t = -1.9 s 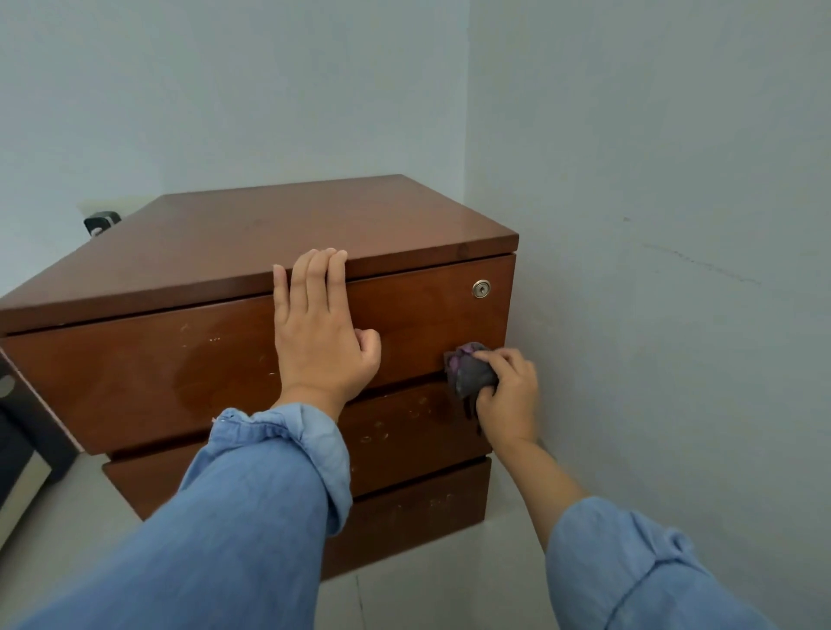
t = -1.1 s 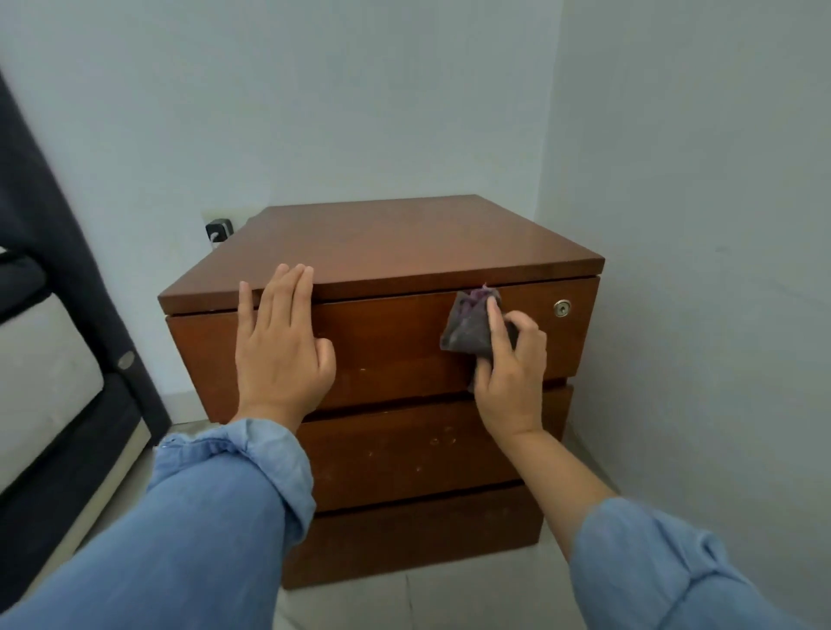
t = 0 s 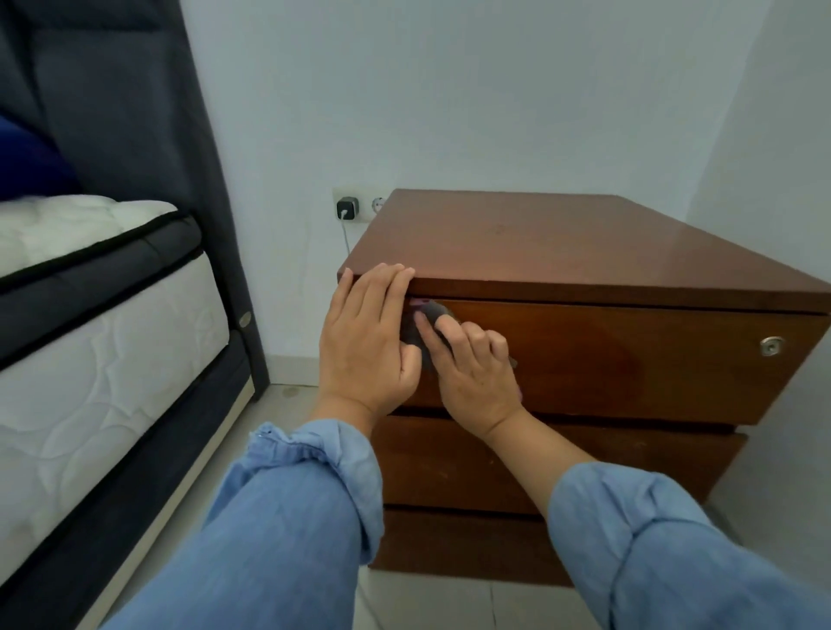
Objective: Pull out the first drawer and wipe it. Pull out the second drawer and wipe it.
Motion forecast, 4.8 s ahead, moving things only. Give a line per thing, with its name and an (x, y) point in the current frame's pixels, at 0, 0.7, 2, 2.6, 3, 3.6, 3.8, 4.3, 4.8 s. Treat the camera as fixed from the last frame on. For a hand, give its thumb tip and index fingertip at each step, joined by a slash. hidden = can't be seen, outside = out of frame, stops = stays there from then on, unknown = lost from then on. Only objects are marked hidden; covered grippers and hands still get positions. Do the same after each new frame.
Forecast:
gray and purple rag: (428, 325) (440, 307) (562, 445) (705, 478) (715, 492) (702, 479) (701, 476) (716, 497) (729, 476)
plain brown wooden drawer: (532, 468) (532, 468) (532, 468) (524, 467) (525, 470) (521, 469) (518, 467) (519, 489) (528, 490)
left hand: (408, 337)/(406, 273) (374, 394)/(356, 363) (381, 431)/(348, 408) (397, 406)/(353, 407) (394, 406)/(353, 411) (390, 392)/(350, 405) (390, 392)/(350, 405) (390, 396)/(349, 420) (363, 404)/(349, 423)
right hand: (445, 355)/(426, 311) (467, 325)/(443, 273) (596, 464)/(567, 413) (702, 462)/(716, 433) (712, 473)/(726, 433) (699, 460)/(726, 426) (698, 457)/(726, 425) (712, 473)/(742, 439) (746, 456)/(749, 428)

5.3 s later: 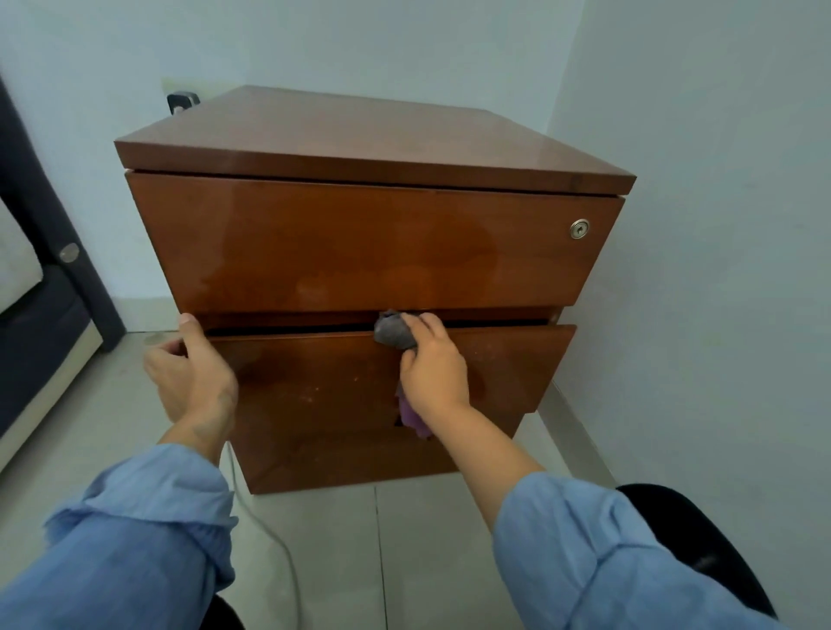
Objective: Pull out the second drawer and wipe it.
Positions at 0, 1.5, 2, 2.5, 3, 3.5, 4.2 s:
gray and purple rag: (401, 357) (191, 369) (355, 381) (395, 378) (386, 370) (261, 343) (321, 363)
plain brown wooden drawer: (379, 383) (383, 387) (387, 390) (387, 374) (389, 370) (384, 364) (384, 364)
left hand: (176, 318)/(187, 342) (89, 345)/(176, 336) (272, 401)/(275, 352) (306, 395)/(302, 335) (290, 386)/(291, 334) (174, 347)/(196, 333) (183, 363)/(187, 339)
right hand: (412, 343)/(405, 309) (201, 355)/(176, 323) (386, 384)/(355, 336) (428, 382)/(396, 333) (404, 385)/(371, 344) (290, 353)/(244, 338) (341, 368)/(305, 364)

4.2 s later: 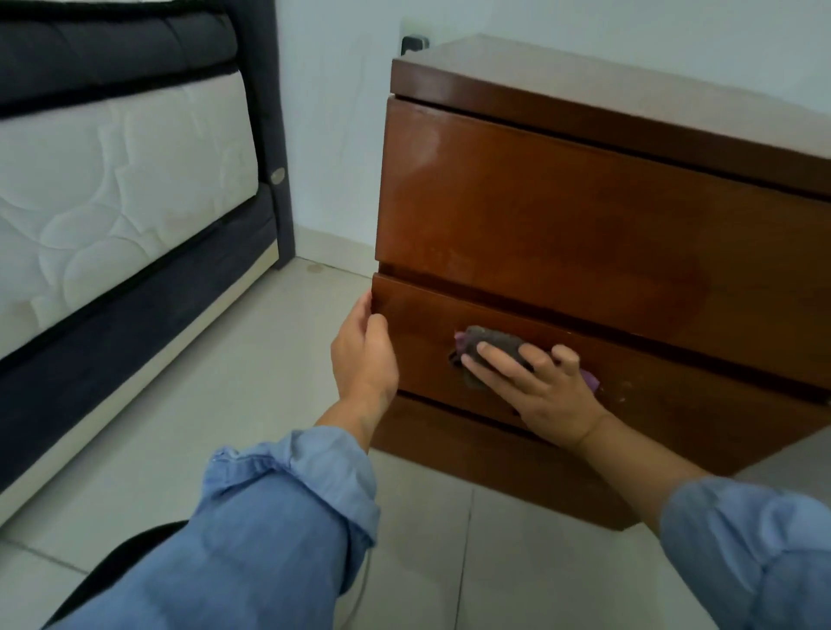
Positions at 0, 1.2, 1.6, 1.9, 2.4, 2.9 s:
gray and purple rag: (496, 356) (615, 380) (605, 423) (614, 449) (663, 412) (616, 464)
left hand: (369, 309)/(374, 285) (500, 388)/(525, 313) (519, 397)/(528, 317) (521, 391)/(530, 317) (600, 414)/(630, 337) (626, 422)/(650, 349)
right hand: (518, 370)/(476, 350) (642, 397)/(588, 357) (574, 432)/(538, 407) (606, 480)/(576, 436) (686, 444)/(683, 397) (633, 503)/(625, 455)

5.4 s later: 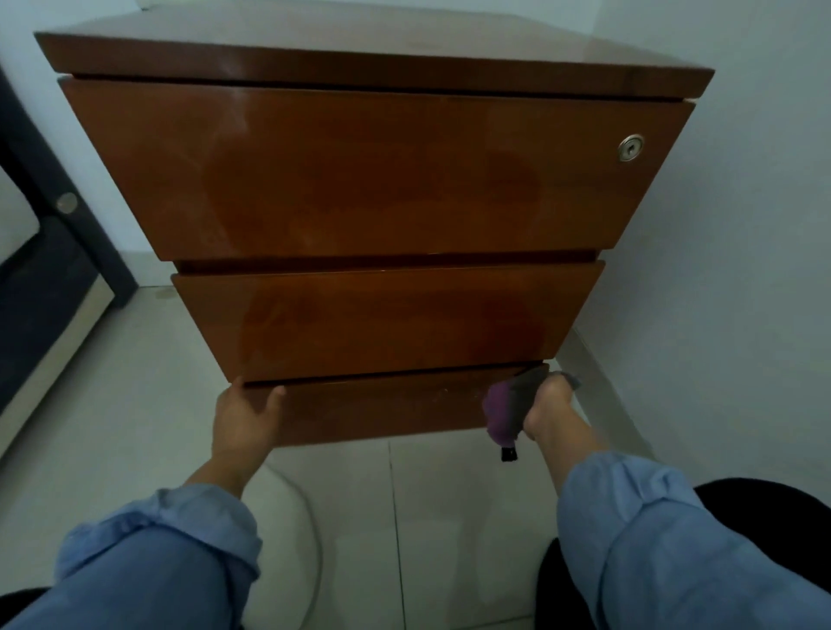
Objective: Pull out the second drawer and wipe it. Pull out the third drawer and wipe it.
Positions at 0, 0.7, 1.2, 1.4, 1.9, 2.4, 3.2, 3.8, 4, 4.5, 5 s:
gray and purple rag: (517, 404) (533, 399) (534, 407) (535, 409) (530, 405) (492, 380) (322, 396) (282, 436) (374, 450) (454, 421) (445, 409)
plain brown wooden drawer: (390, 407) (390, 403) (391, 403) (390, 409) (389, 419) (389, 416) (389, 416) (381, 422) (387, 421) (393, 417) (390, 403)
left hand: (283, 387)/(269, 384) (288, 364)/(254, 369) (286, 366)/(249, 382) (284, 367)/(241, 389) (277, 368)/(238, 398) (225, 387)/(231, 404) (207, 392)/(242, 397) (206, 391)/(246, 403) (267, 404)/(270, 414) (372, 401)/(328, 392) (363, 396)/(328, 379)
right hand: (505, 423)/(535, 410) (516, 362)/(535, 356) (520, 362)/(541, 365) (520, 362)/(538, 363) (521, 383)/(562, 368) (488, 396)/(485, 367) (321, 430)/(301, 385) (284, 443)/(261, 416) (372, 431)/(368, 401) (469, 398)/(484, 379) (467, 378)/(465, 376)

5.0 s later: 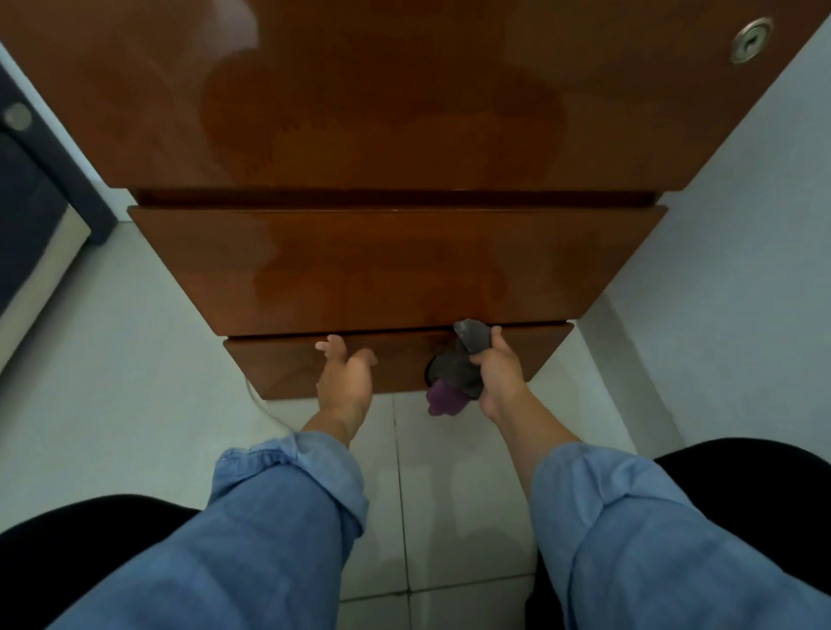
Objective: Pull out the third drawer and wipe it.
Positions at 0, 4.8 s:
gray and purple rag: (456, 370) (249, 436)
plain brown wooden drawer: (396, 364) (432, 366)
left hand: (367, 355)/(328, 335) (196, 347)/(217, 339)
right hand: (483, 338)/(479, 335) (226, 410)/(225, 417)

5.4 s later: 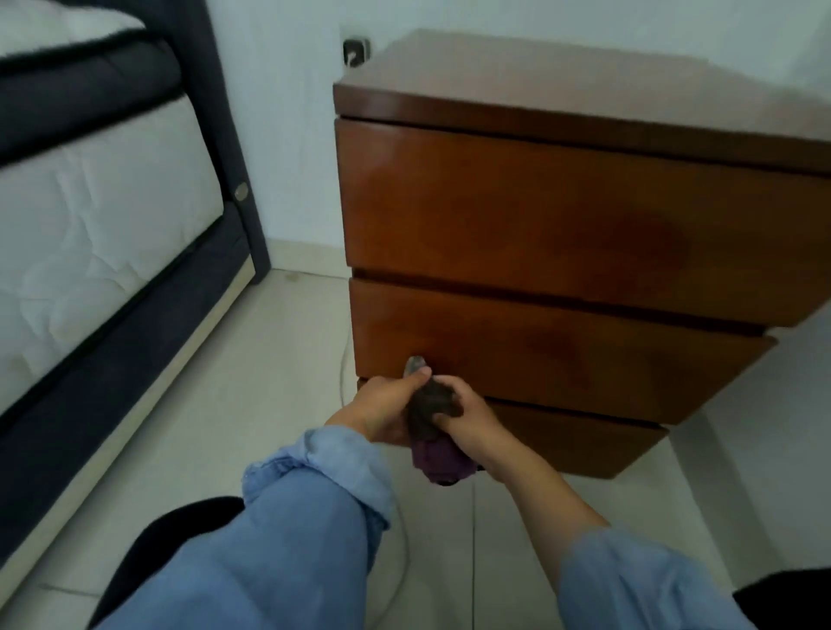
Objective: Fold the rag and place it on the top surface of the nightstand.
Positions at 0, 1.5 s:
gray and purple rag: (434, 421) outside
left hand: (429, 373)/(421, 392) outside
right hand: (432, 410)/(425, 380) outside

